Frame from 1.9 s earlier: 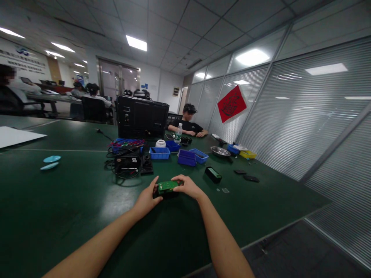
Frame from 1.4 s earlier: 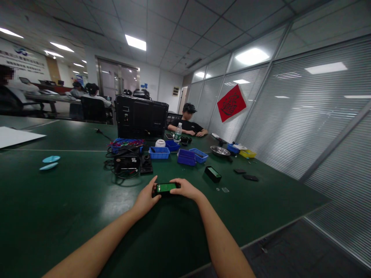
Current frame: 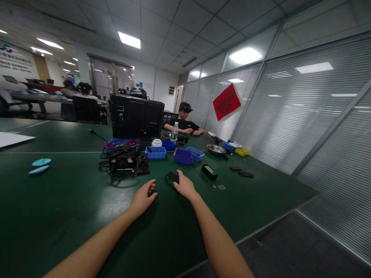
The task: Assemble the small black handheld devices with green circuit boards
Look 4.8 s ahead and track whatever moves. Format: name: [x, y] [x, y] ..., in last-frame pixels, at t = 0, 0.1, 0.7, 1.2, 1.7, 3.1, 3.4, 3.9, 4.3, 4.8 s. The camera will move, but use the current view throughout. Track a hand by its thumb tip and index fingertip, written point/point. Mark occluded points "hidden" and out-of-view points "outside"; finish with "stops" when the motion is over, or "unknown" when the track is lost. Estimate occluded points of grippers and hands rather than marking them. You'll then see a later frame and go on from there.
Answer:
black handheld device casing: [173, 178] [174, 178] [172, 177] [171, 182] [157, 184] [137, 195] [114, 197] [63, 200] [60, 199] [60, 199]
left hand: [155, 194]/[156, 181] [155, 194]/[156, 181] [155, 193]/[156, 181] [155, 192]/[154, 179] [158, 193]/[155, 178] [143, 201]/[144, 189] [122, 202]/[122, 189] [80, 204]/[79, 190] [115, 213]/[129, 199] [120, 219]/[135, 207]
right hand: [174, 182]/[178, 170] [176, 182]/[180, 169] [171, 178]/[174, 175] [174, 177]/[172, 178] [161, 185]/[161, 180] [169, 177]/[167, 178] [171, 176]/[170, 176] [172, 176]/[171, 176] [138, 190]/[135, 185] [128, 194]/[131, 202]

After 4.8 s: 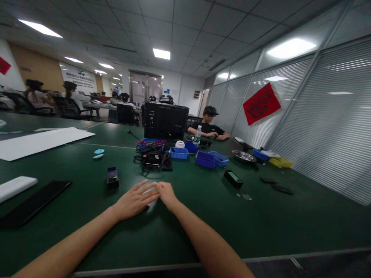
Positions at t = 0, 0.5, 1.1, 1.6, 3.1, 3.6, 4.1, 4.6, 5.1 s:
black handheld device casing: [112, 177] [113, 175] [113, 174] [119, 175] [168, 181] [169, 182] [169, 180] [174, 178] [203, 177]
right hand: [155, 184]/[157, 192] [169, 179]/[168, 187] [165, 185]/[164, 191] [165, 187]/[164, 192] [147, 195]/[144, 188] unknown

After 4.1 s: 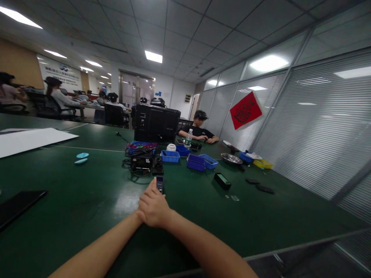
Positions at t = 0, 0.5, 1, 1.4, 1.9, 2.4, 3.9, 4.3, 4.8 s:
black handheld device casing: [160, 185] [165, 182] [194, 180] [194, 180] [198, 182] [202, 180] [192, 182] [207, 173] [182, 188]
right hand: [135, 215]/[135, 207] [164, 189]/[165, 178] [193, 184]/[199, 178] [194, 184]/[200, 177] [199, 180]/[203, 180] [205, 180]/[207, 182] [192, 186]/[198, 177] [206, 177]/[213, 172] [188, 184]/[186, 186]

